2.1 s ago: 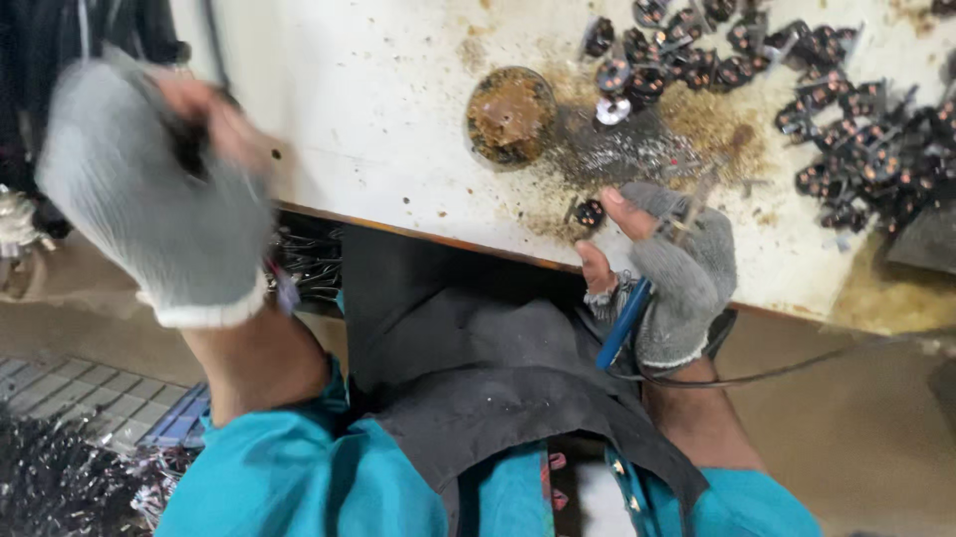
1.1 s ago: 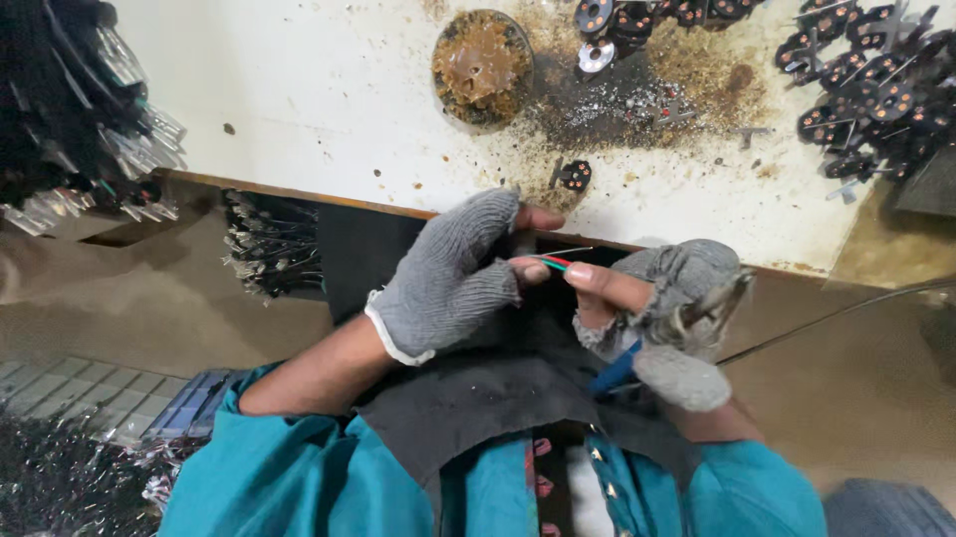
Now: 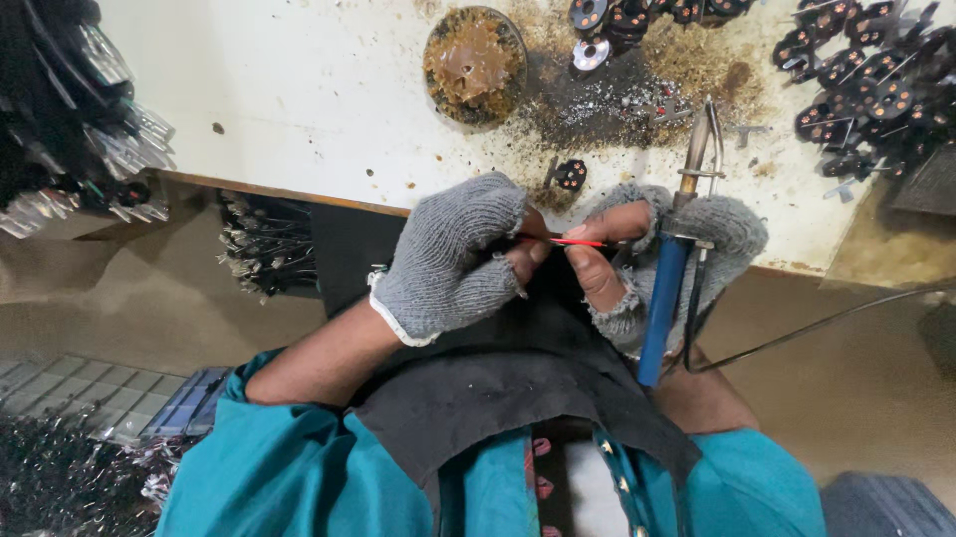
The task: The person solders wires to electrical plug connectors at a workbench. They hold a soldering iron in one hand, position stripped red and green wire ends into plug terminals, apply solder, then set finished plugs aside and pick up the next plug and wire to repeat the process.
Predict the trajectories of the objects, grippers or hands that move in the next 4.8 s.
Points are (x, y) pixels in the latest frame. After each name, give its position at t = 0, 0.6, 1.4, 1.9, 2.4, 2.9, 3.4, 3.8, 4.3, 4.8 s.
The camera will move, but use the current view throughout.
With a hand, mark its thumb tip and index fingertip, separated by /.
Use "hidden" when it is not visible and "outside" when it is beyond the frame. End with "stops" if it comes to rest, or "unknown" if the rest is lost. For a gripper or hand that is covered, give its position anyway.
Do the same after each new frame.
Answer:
blue-handled soldering iron: (677, 242) (691, 238) (631, 234) (631, 281) (607, 281) (601, 284) (609, 287) (605, 286) (602, 288) (719, 248)
black cable with red and green wire ends: (544, 240) (406, 189) (483, 225) (518, 215) (522, 212) stops
left hand: (536, 254)/(531, 238) (463, 178)/(440, 185) (510, 230)/(498, 214) (526, 235)/(514, 201) (529, 233)/(523, 186) (530, 228)/(519, 193) (531, 232)/(522, 185) (530, 234)/(525, 180) (535, 228)/(519, 193) (533, 228)/(519, 194)
right hand: (587, 247)/(599, 233) (591, 212)/(608, 208) (545, 234)/(579, 195) (586, 277)/(614, 239) (579, 276)/(590, 271) (569, 270)/(602, 291) (577, 287)/(588, 277) (575, 280)/(600, 300) (571, 274)/(596, 293) (680, 225)/(704, 207)

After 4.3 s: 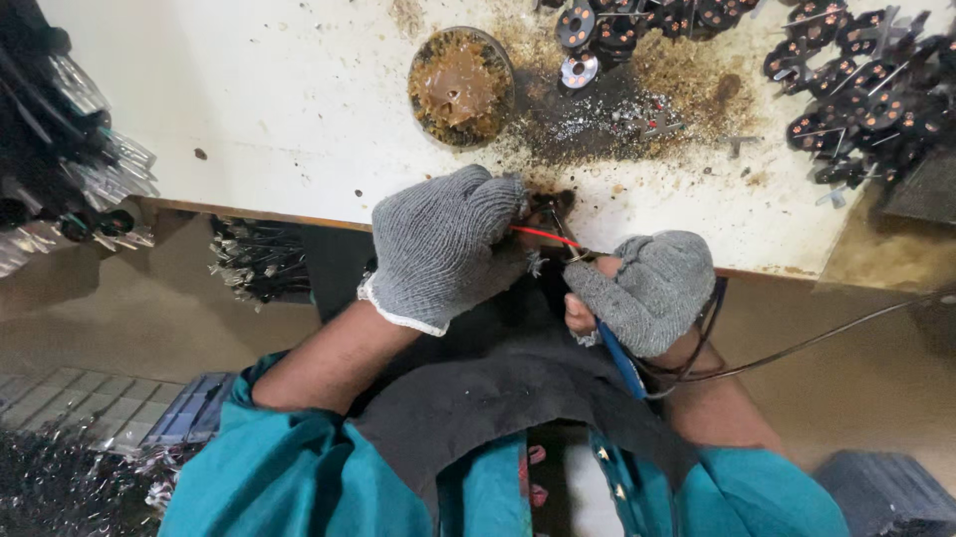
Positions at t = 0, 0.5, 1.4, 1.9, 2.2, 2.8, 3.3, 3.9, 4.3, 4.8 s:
blue-handled soldering iron: (597, 298) (714, 262) (662, 276) (656, 265) (665, 271) (667, 267) (660, 268) (701, 235) (689, 236) (684, 243)
black cable with red and green wire ends: (520, 230) (518, 228) (518, 229) (518, 255) (528, 265) (542, 266) (537, 273) (351, 115) stops
round black plug connector: (539, 204) (539, 204) (539, 204) (541, 205) (510, 177) (540, 177) (532, 175) (368, 9) (372, 25) (359, 14)
left hand: (529, 245)/(511, 211) (527, 245)/(511, 213) (529, 251)/(508, 218) (508, 269)/(507, 255) (514, 277)/(510, 274) (533, 285)/(528, 268) (538, 290)/(522, 275) (399, 115)/(374, 122) (404, 107)/(381, 115) (396, 107)/(368, 117)
right hand: (566, 285)/(591, 303) (674, 241)/(698, 221) (623, 247)/(639, 224) (569, 260)/(602, 242) (573, 260)/(615, 252) (566, 257)/(610, 247) (569, 273)/(631, 247) (602, 204)/(645, 213) (599, 210)/(645, 212) (595, 212)/(617, 223)

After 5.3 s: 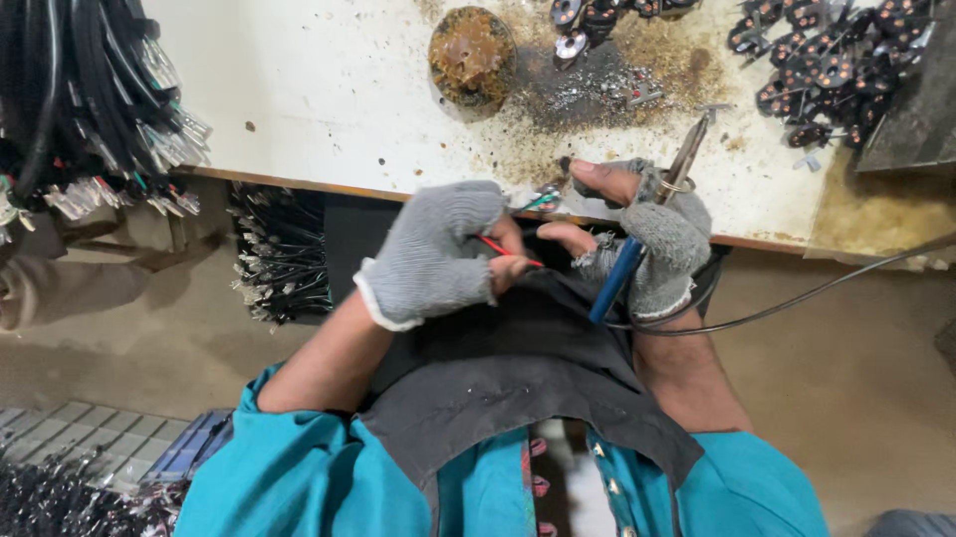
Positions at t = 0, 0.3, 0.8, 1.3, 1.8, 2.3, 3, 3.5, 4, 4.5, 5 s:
blue-handled soldering iron: (645, 224) (639, 216) (603, 195) (602, 196) (608, 260) (585, 273) (605, 261) (591, 262) (588, 258) (751, 171) (820, 39)
black cable with red and green wire ends: (490, 243) (522, 241) (524, 186) (525, 177) (527, 179) (527, 178) (527, 181) stops
round black plug connector: (547, 195) (579, 203) (540, 181) stops
left hand: (526, 273)/(505, 259) (537, 281)/(519, 258) (527, 194)/(510, 178) (520, 198)/(513, 179) (525, 194)/(509, 179) (523, 198)/(513, 173) (524, 202)/(517, 173) (523, 204)/(522, 167) (525, 204)/(519, 171) (525, 189)/(515, 175) (522, 183)/(514, 176)
right hand: (553, 221)/(586, 176) (577, 204)/(578, 182) (548, 190)/(563, 166) (559, 184)/(555, 173) (555, 260)/(574, 216) (562, 266)/(561, 253) (565, 251)/(571, 227) (564, 249)/(569, 224) (559, 248)/(574, 219) (672, 169)/(748, 120) (746, 36)/(791, 8)

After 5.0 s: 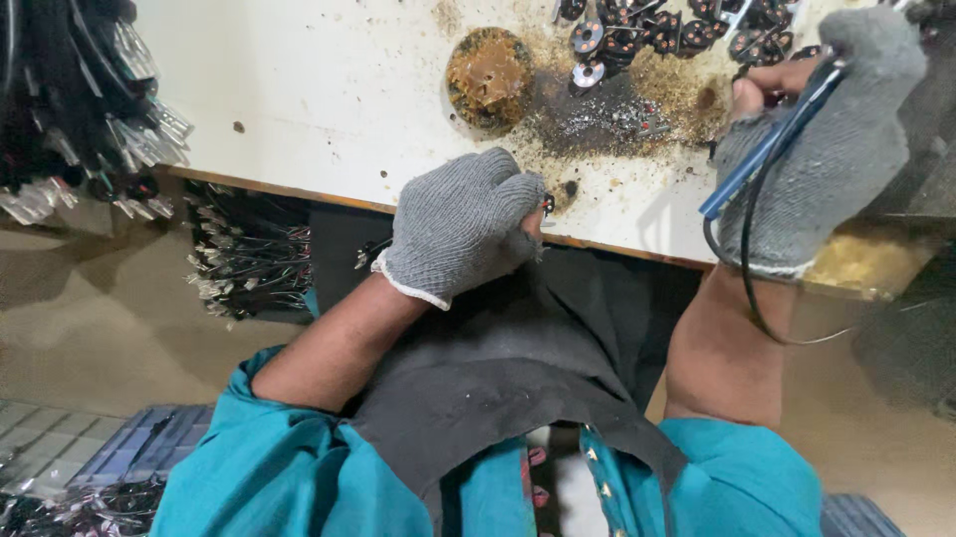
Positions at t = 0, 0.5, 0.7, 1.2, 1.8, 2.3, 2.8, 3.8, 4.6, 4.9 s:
blue-handled soldering iron: (819, 92) (726, 198) (629, 225) (615, 226) (657, 247) (648, 243) (668, 242) (617, 211) (614, 218) (633, 241)
black cable with red and green wire ends: (538, 212) (538, 210) (539, 211) (480, 219) (563, 276) (551, 238) (557, 231) hidden hidden hidden
round black plug connector: (777, 98) (636, 180) hidden hidden hidden hidden hidden (550, 189) (553, 189) (558, 189)
black cable with red and green wire ends: hidden hidden hidden hidden hidden hidden hidden hidden (8, 37) (347, 195)
left hand: (533, 208)/(527, 201) (532, 211)/(528, 200) (530, 231)/(525, 203) (459, 244)/(466, 201) (618, 221)/(639, 186) (528, 263)/(542, 225) (531, 249)/(536, 217) (360, 112)/(343, 125) outside (330, 228)/(333, 202)
right hand: (749, 79)/(796, 61) (648, 176)/(718, 143) (570, 216)/(587, 205) (567, 207)/(574, 198) (592, 236)/(630, 220) (576, 246)/(601, 233) (594, 246)/(622, 219) (543, 198)/(585, 190) (547, 199)/(579, 197) (552, 225)/(584, 221)

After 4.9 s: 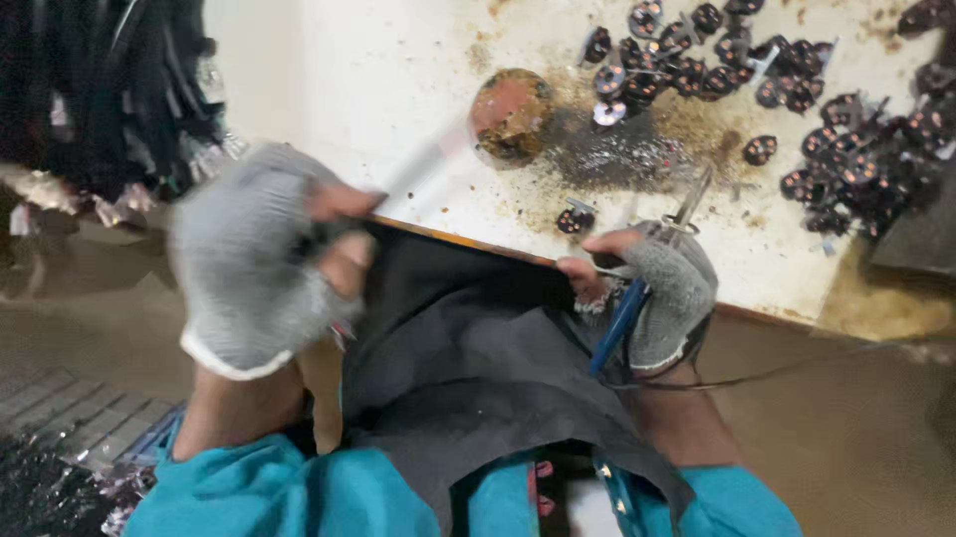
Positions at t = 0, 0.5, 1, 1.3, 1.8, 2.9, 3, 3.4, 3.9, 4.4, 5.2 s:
blue-handled soldering iron: (644, 276) (662, 305) (675, 292) (670, 287) (684, 283) (642, 247) (638, 246) (627, 254) (628, 301) (616, 317) (618, 321)
black cable with red and green wire ends: (366, 212) (549, 294) (567, 261) (565, 255) (538, 261) (419, 141) (422, 143) (430, 177) (549, 226) (560, 224) (558, 226)
left hand: (347, 240)/(352, 218) (529, 335)/(544, 286) (542, 283)/(551, 265) (539, 283)/(547, 261) (560, 280)/(561, 242) (459, 141)/(442, 146) (468, 141)/(445, 147) (478, 172)/(469, 179) (545, 246)/(541, 220) (550, 241)/(547, 211) (555, 239)/(549, 210)
right hand: (563, 254)/(596, 252) (571, 300)/(598, 295) (582, 273)/(608, 269) (581, 269)/(603, 263) (585, 281)/(592, 265) (572, 226)/(611, 221) (568, 229)/(606, 219) (561, 231)/(592, 217) (579, 314)/(609, 267) (587, 308)/(593, 283) (591, 312)/(600, 292)

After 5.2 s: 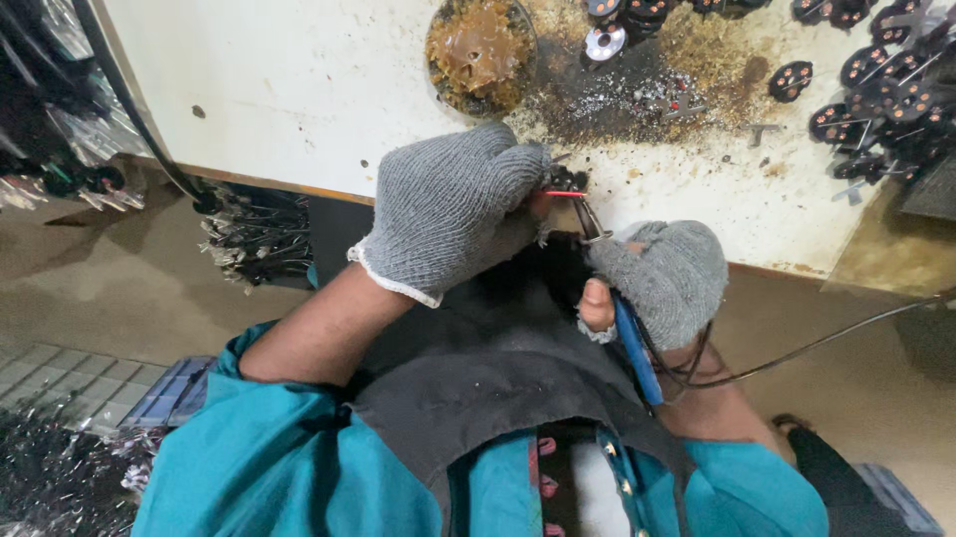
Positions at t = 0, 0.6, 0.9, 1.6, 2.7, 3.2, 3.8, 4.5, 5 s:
blue-handled soldering iron: (614, 291) (595, 290) (595, 293) (656, 217) (694, 228) (682, 252) (700, 220) (691, 221) (674, 274)
round black plug connector: (560, 180) (560, 180) (560, 180) (562, 187) (561, 147) (553, 152) outside outside (566, 232)
black cable with red and green wire ends: (544, 194) (546, 194) (545, 194) (536, 194) (532, 212) (551, 235) (351, 70) (362, 60) (506, 266)
left hand: (541, 208)/(532, 176) (539, 209)/(538, 169) (541, 209)/(539, 170) (550, 216)/(540, 176) (541, 234)/(548, 208) (552, 249)/(540, 232) (401, 80)/(374, 91) (413, 69)/(381, 80) (537, 307)/(516, 292)
right hand: (583, 282)/(593, 260) (566, 276)/(585, 243) (566, 274)/(595, 242) (571, 212)/(629, 176) (589, 223)/(694, 201) (583, 240)/(682, 236) (602, 184)/(620, 191) (598, 184)/(612, 188) (569, 232)/(597, 206)

